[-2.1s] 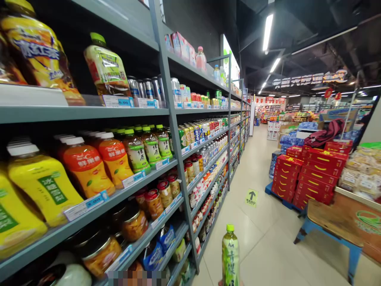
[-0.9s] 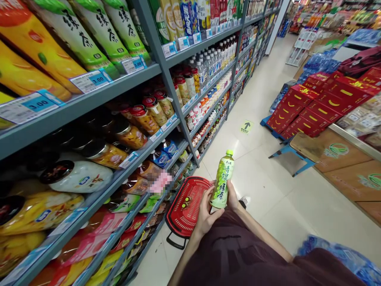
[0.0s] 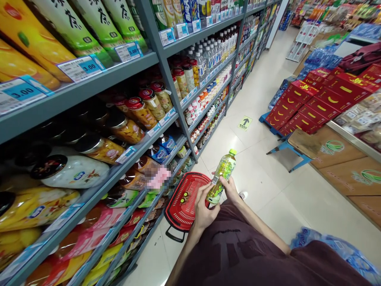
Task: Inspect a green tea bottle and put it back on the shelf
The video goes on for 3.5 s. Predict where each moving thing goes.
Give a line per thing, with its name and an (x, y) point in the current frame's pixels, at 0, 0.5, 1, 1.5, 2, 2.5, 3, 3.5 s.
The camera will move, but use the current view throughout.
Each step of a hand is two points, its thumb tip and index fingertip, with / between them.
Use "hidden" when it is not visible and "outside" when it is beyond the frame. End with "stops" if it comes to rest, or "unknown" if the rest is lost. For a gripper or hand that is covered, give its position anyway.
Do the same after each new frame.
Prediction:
green tea bottle with lime cap: (221, 178) (227, 181) (231, 185) (224, 185) (224, 188) (224, 188) (217, 189) (214, 191)
left hand: (216, 201)/(213, 185) (215, 205)/(228, 201) (219, 209)/(232, 206) (216, 206)/(225, 199) (223, 213)/(214, 199) (215, 209)/(219, 201) (197, 198)/(214, 212) (192, 199)/(204, 222)
right hand: (220, 176)/(215, 174) (239, 165)/(226, 164) (240, 166)/(223, 166) (236, 166)/(221, 167) (239, 166)/(225, 164) (241, 167)/(227, 164) (240, 168)/(223, 165) (238, 171)/(220, 166)

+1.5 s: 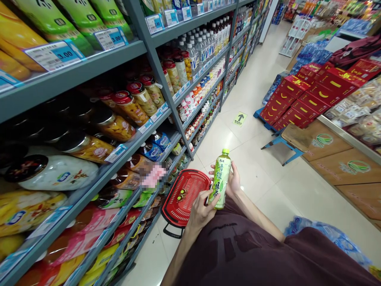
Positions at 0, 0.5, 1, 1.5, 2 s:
green tea bottle with lime cap: (220, 180) (220, 183) (220, 183) (213, 184) (210, 187)
left hand: (212, 201)/(221, 194) (220, 207)/(211, 195) (211, 204)/(215, 196) (193, 194)/(211, 207) (188, 195)/(201, 217)

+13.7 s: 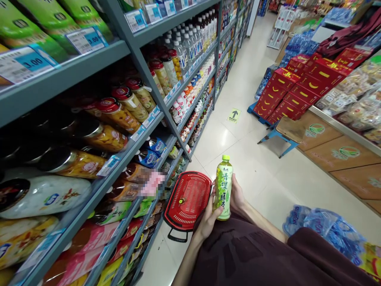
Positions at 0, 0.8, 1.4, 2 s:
left hand: (221, 206)/(217, 189) (222, 206)/(219, 193) (210, 203)/(233, 209) (221, 204)/(221, 195)
right hand: (233, 173)/(216, 179) (232, 171)/(217, 175) (235, 157)/(223, 161) (235, 156)/(226, 153)

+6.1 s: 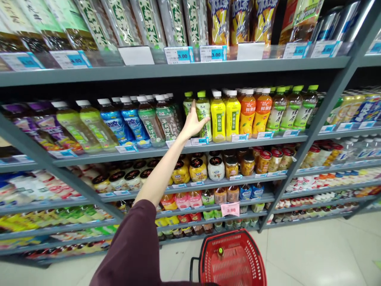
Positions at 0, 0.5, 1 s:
left hand: (210, 118)/(197, 101) (249, 233)/(253, 232) outside

